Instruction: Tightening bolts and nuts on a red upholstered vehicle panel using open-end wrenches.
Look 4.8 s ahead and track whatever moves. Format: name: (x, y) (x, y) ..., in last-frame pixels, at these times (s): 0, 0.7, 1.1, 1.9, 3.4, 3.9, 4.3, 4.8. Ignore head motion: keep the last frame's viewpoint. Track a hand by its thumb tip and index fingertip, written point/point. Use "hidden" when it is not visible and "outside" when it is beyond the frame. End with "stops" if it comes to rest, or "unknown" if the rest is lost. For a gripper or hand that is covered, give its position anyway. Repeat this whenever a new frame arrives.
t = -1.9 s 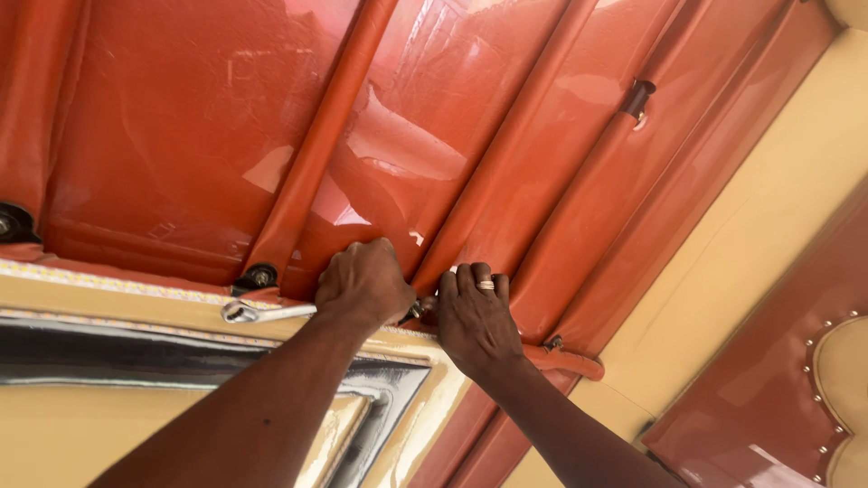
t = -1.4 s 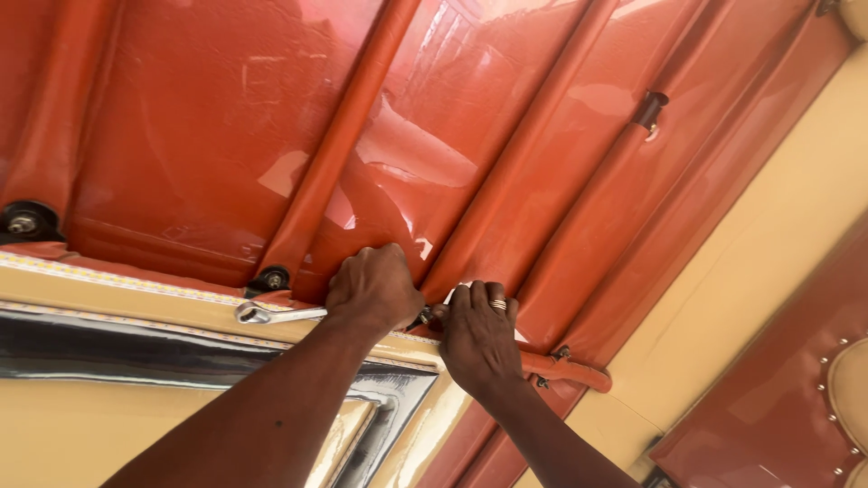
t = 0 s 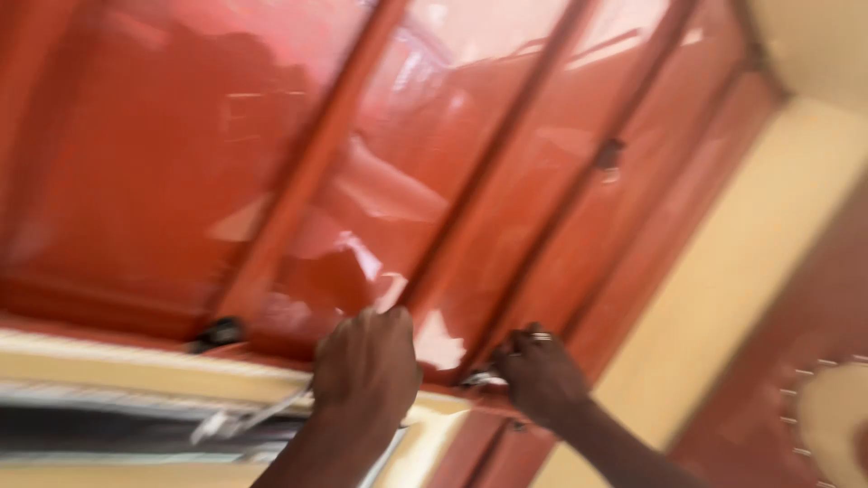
long silver wrench: (282, 404) (389, 312) (365, 355) (399, 384) (309, 397) (308, 401) (299, 393) (282, 389)
small silver wrench: (491, 380) (501, 322) (490, 339) (470, 366) (455, 364) (461, 366) (442, 411) (425, 401)
left hand: (392, 354)/(390, 349) (478, 312)/(469, 298) (455, 342)/(444, 325) (436, 351)/(425, 353) (436, 359)/(418, 352) (451, 356)/(422, 335) (446, 356)/(415, 331) (437, 355)/(408, 335)
right hand: (479, 397)/(489, 367) (496, 326)/(497, 323) (486, 344)/(482, 343) (466, 365)/(471, 365) (453, 366)/(460, 382) (474, 369)/(478, 380) (451, 420)/(456, 419) (435, 404)/(439, 399)

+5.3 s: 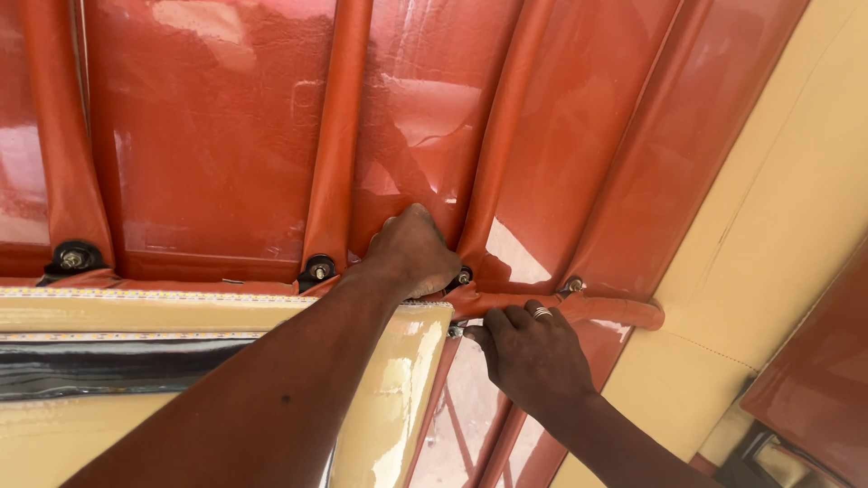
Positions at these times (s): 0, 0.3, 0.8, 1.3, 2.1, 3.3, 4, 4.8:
small silver wrench: (464, 331) (468, 336) (469, 332) (478, 336) hidden (612, 273) (613, 258) (609, 276)
left hand: (450, 272)/(428, 255) (456, 276)/(431, 268) (461, 269)/(436, 263) (457, 264)/(440, 262) (453, 260)/(437, 262) (548, 267)/(532, 250) (590, 264)/(576, 253) (579, 249)/(575, 254)
right hand: (480, 334)/(498, 332) (475, 338)/(498, 340) (482, 331)/(499, 340) (484, 329)/(499, 340) (546, 341)/(531, 331) (651, 260)/(622, 261) (629, 267)/(631, 265) (625, 267)/(627, 276)

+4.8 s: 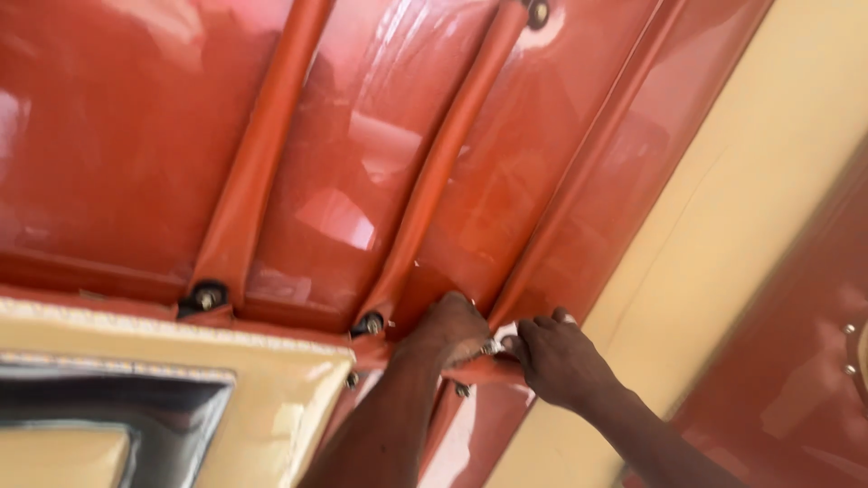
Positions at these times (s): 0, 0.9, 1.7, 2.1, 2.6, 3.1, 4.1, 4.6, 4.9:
left hand: (476, 319)/(472, 323) (475, 324)/(477, 337) (469, 328)/(473, 341) (472, 323)/(472, 330) (463, 332)/(463, 340) (462, 328)/(461, 336) (469, 328)/(465, 336) (488, 331)/(473, 331) (493, 336)/(474, 341)
right hand: (513, 342)/(515, 349) (515, 348)/(522, 360) (520, 333)/(527, 342) (505, 339)/(515, 333) (500, 346)/(514, 343) (504, 338)/(508, 357) (505, 343)/(501, 332) (505, 339)/(500, 330) (501, 339)/(483, 317)

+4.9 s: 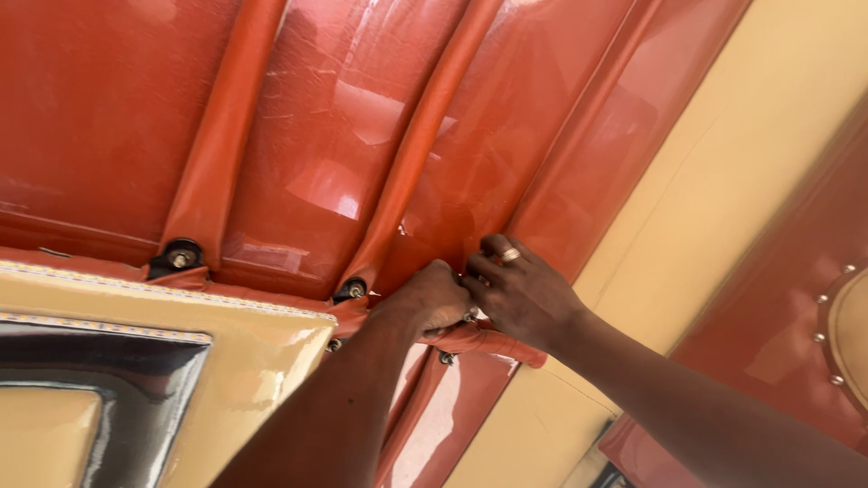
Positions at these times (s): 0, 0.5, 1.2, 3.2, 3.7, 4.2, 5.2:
long silver wrench: hidden hidden hidden hidden hidden (393, 459) (335, 404)
small silver wrench: (473, 313) (469, 308) (467, 307) (463, 344) (455, 330) (422, 335) (429, 338)
right hand: (486, 302)/(468, 280) (481, 312)/(467, 279) (475, 313)/(469, 290) (470, 349)/(467, 365) (456, 332)/(460, 359) (427, 341)/(423, 349) (432, 340)/(436, 369)

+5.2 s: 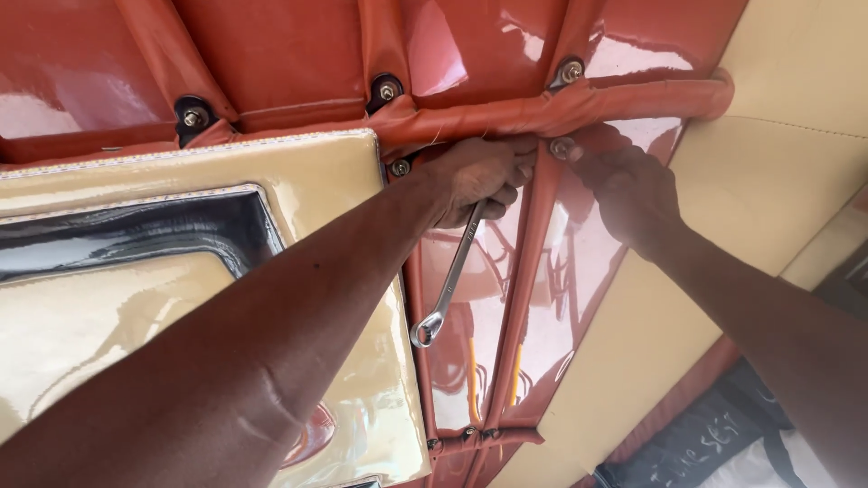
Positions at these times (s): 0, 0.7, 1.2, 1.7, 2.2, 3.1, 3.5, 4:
long silver wrench: (464, 248) (478, 258) (483, 265) (483, 269) (484, 261) (493, 262) stops
small silver wrench: (571, 152) (576, 159) (595, 153) (596, 151) (597, 142) (568, 152) stops
left hand: (528, 178)/(558, 157) (548, 151)/(544, 184) (558, 158)/(547, 172) (550, 162)/(547, 175) (549, 152)/(546, 164) (549, 152)/(546, 152) (548, 150)/(549, 155) (540, 157)/(542, 143)
right hand: (572, 152)/(591, 190) (588, 153)/(599, 196) (580, 162)/(584, 155) (602, 160)/(595, 144) (601, 145)/(612, 167) (584, 152)/(600, 149) (586, 154)/(605, 148) (580, 149)/(601, 142)

